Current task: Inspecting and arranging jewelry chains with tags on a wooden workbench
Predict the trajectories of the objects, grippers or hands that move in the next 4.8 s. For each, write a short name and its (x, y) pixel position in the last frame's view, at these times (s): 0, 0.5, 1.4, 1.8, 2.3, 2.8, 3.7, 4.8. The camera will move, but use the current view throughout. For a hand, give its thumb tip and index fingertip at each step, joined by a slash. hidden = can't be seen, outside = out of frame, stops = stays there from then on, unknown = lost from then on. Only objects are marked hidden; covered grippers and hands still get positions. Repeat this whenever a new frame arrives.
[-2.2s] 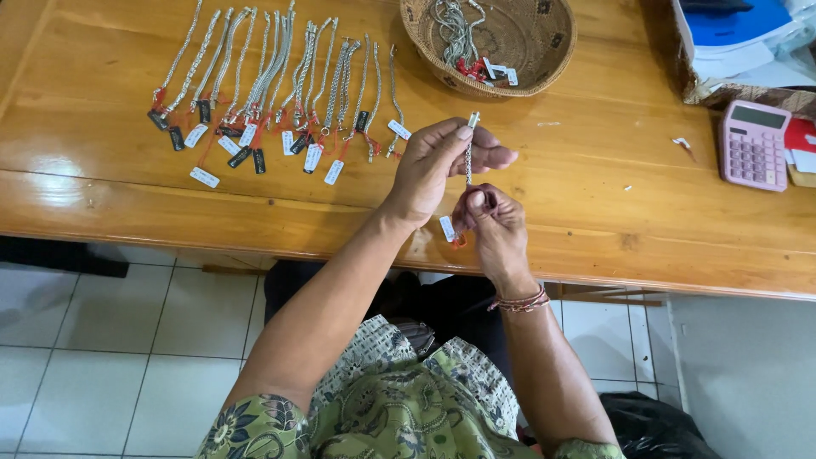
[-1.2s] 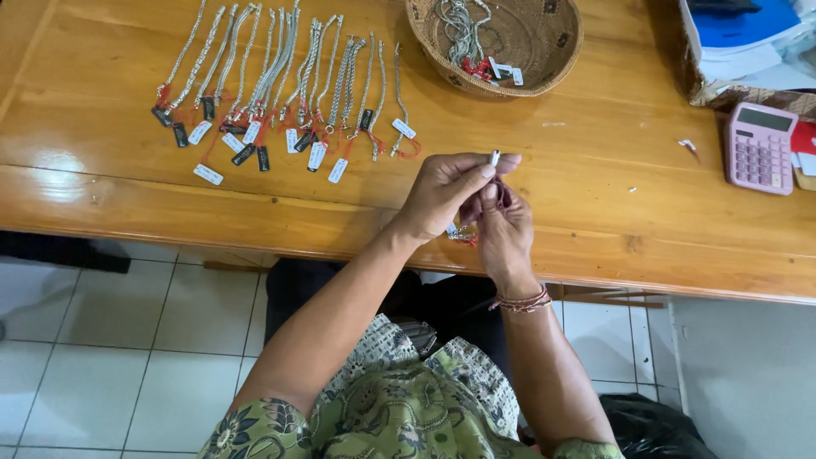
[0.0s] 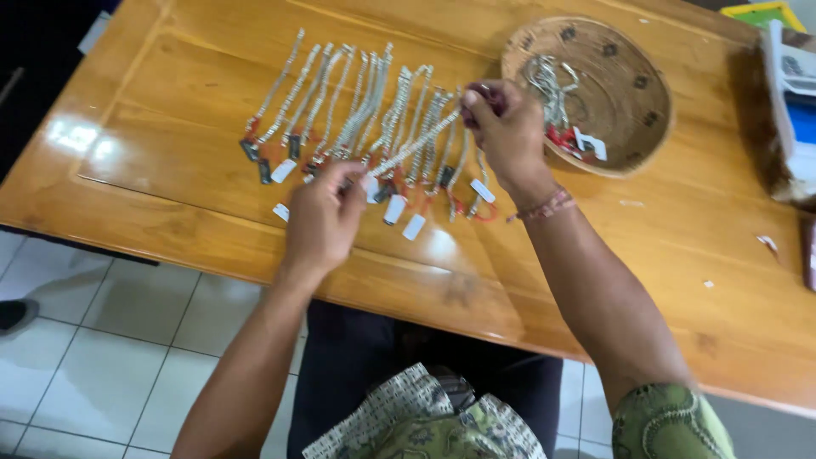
silver chain bracelet with black-and-white tag: (416, 144) (301, 74) (287, 72) stops
silver chain bracelet with white tag: hidden hidden hidden (586, 111) (586, 114) outside (577, 254) (577, 253)
small maroon polishing cloth: (477, 102) (337, 24) (609, 179) (655, 159) (760, 113) outside (636, 271) hidden
round woven basket: (587, 97) (587, 97) (611, 107) (620, 110) (614, 113) stops
left hand: (367, 180)/(365, 172) (267, 118)/(265, 118) (387, 117)/(396, 114) (557, 179)/(579, 146) (554, 181)/(577, 166) (662, 193)/(639, 87) (521, 291)/(522, 258) (522, 265)/(512, 268)
right hand: (468, 96)/(467, 93) (328, 26)/(328, 24) (588, 170)/(599, 178) (627, 99)/(628, 105) (623, 76)/(627, 81) outside (641, 272)/(635, 238) (542, 262)/(535, 259)

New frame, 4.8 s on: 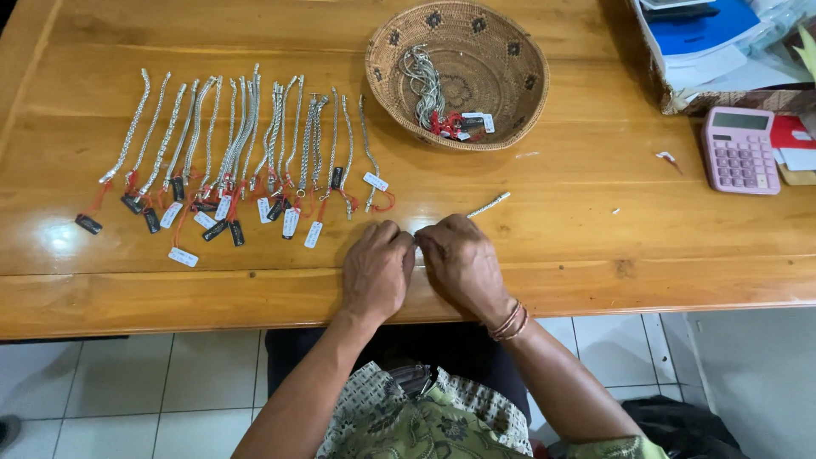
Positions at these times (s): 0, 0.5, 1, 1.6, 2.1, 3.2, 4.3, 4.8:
small maroon polishing cloth: hidden hidden hidden (487, 211) (467, 221) (418, 241) (439, 232) (432, 239)
right hand: (428, 238)/(422, 237) (450, 225)/(446, 223) (463, 224)/(457, 220) (477, 217)/(473, 212) (461, 227)/(456, 221) (429, 243)/(424, 239) (439, 239)/(430, 222) (431, 237)/(427, 234)

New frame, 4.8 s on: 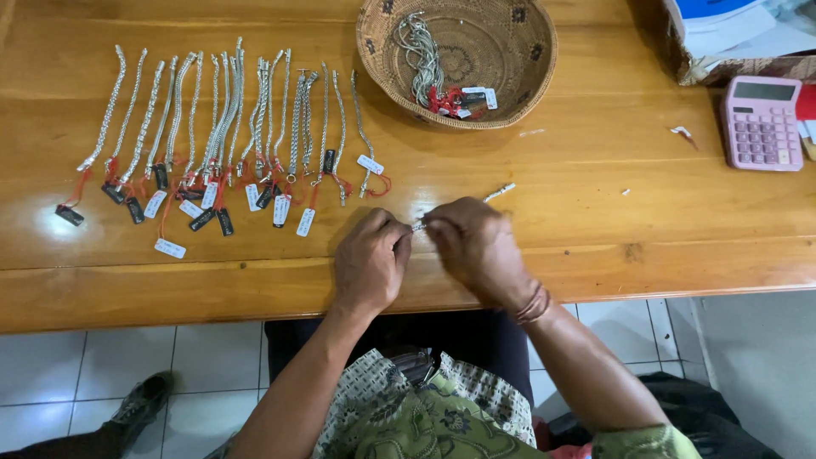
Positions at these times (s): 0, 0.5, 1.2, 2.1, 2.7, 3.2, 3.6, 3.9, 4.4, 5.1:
small maroon polishing cloth: (431, 224) (409, 224) (482, 210) (492, 204) (565, 186) (550, 203) (497, 203) (490, 196) (495, 184) (487, 191)
left hand: (410, 236)/(407, 237) (407, 240)/(403, 241) (407, 239)/(405, 240) (404, 238)/(403, 239) (414, 236)/(411, 216) (500, 200)/(500, 201) (490, 208)/(497, 213) (482, 208)/(486, 215) (473, 200)/(478, 205) (473, 204)/(478, 207)
right hand: (430, 222)/(426, 219) (420, 228)/(414, 223) (484, 213)/(481, 210) (489, 209)/(482, 204) (563, 195)/(560, 187) (554, 201)/(551, 192) (507, 193)/(495, 199) (495, 189)/(481, 199) (493, 182)/(481, 186) (481, 192)/(476, 195)

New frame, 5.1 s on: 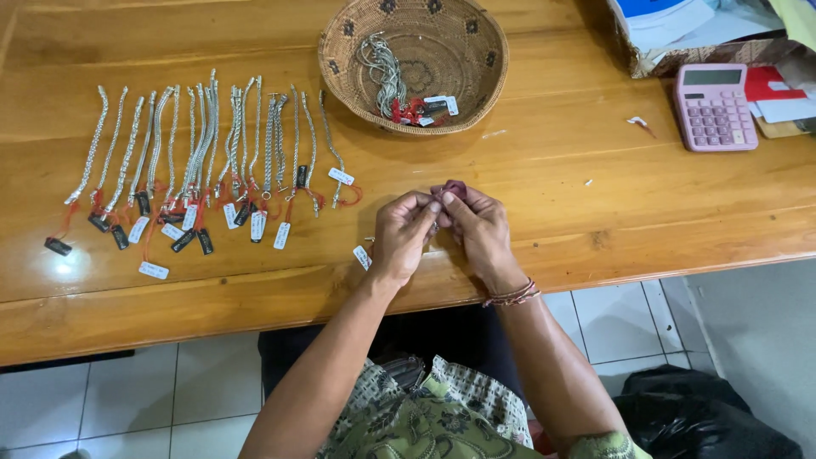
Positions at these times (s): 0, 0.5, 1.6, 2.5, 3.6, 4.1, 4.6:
silver chain bracelet with white tag: (433, 222) (427, 217) (422, 228) (426, 237) (427, 240) (423, 242) (421, 245)
small maroon polishing cloth: (450, 193) (442, 199) (441, 203) (442, 214) (438, 219) (434, 219) (433, 225)
left hand: (440, 207)/(445, 209) (431, 209)/(433, 203) (428, 217)/(430, 208) (434, 231)/(434, 216) (436, 238)/(435, 223) (432, 240)/(430, 227) (426, 235)/(434, 229)
right hand: (445, 193)/(441, 197) (438, 203)/(436, 186) (433, 201)/(432, 216) (439, 214)/(437, 205) (434, 222)/(427, 218) stops

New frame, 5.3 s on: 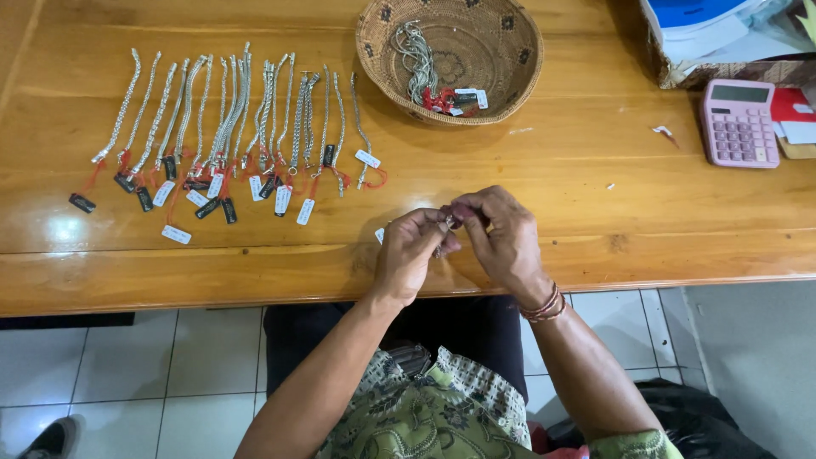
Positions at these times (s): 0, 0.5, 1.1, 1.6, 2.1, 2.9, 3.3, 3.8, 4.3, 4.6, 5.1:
small maroon polishing cloth: (458, 213) (459, 224) (447, 224) (449, 227) (451, 219) (451, 232) (457, 215) (465, 200) (461, 217) (460, 219) (459, 210)
left hand: (448, 228)/(456, 222) (441, 222)/(453, 220) (437, 219)/(448, 226) (437, 217)/(448, 221) (441, 223)/(454, 222) (444, 232)/(456, 229) (439, 229)/(457, 226) (443, 234)/(458, 221) (455, 238)/(461, 239) (451, 238)/(456, 238) (445, 234)/(450, 233)
right hand: (458, 213)/(450, 209) (461, 215)/(454, 215) (448, 217)/(444, 213) (450, 219)/(445, 218) (455, 213)/(451, 213) (452, 223)/(447, 218) (460, 216)/(454, 214) (469, 202)/(465, 203) (465, 206)/(457, 215) (456, 215)/(453, 228) (458, 204)/(453, 223)

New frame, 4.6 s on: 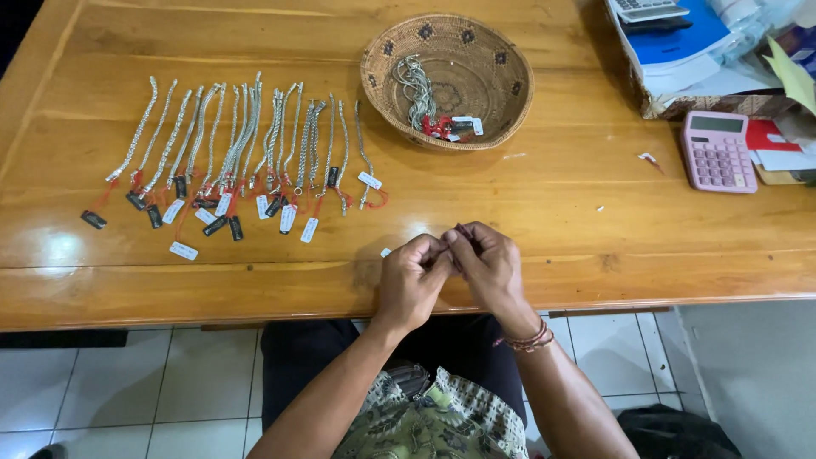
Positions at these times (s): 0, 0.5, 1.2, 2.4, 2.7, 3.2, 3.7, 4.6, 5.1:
silver chain bracelet with white tag: (445, 255) (444, 250) (425, 239) (421, 235) (406, 226) (427, 228) (431, 251) hidden hidden
small maroon polishing cloth: (456, 236) (456, 228) (465, 231) (461, 238) (465, 238) (484, 214) (447, 244) (431, 216) (406, 203)
left hand: (448, 254)/(453, 255) (443, 250)/(447, 250) (454, 239)/(448, 225) (449, 234)/(442, 220) (452, 238)/(446, 215) (429, 231)/(426, 195) (442, 252)/(437, 199) (431, 234)/(432, 237) (406, 218)/(411, 225)
right hand: (453, 232)/(450, 244) (455, 222)/(450, 240) (469, 230)/(457, 214) (486, 234)/(479, 239) (479, 231)/(471, 233) (502, 209)/(505, 206) (455, 228)/(452, 222) (439, 213)/(439, 220) (415, 197)/(411, 200)

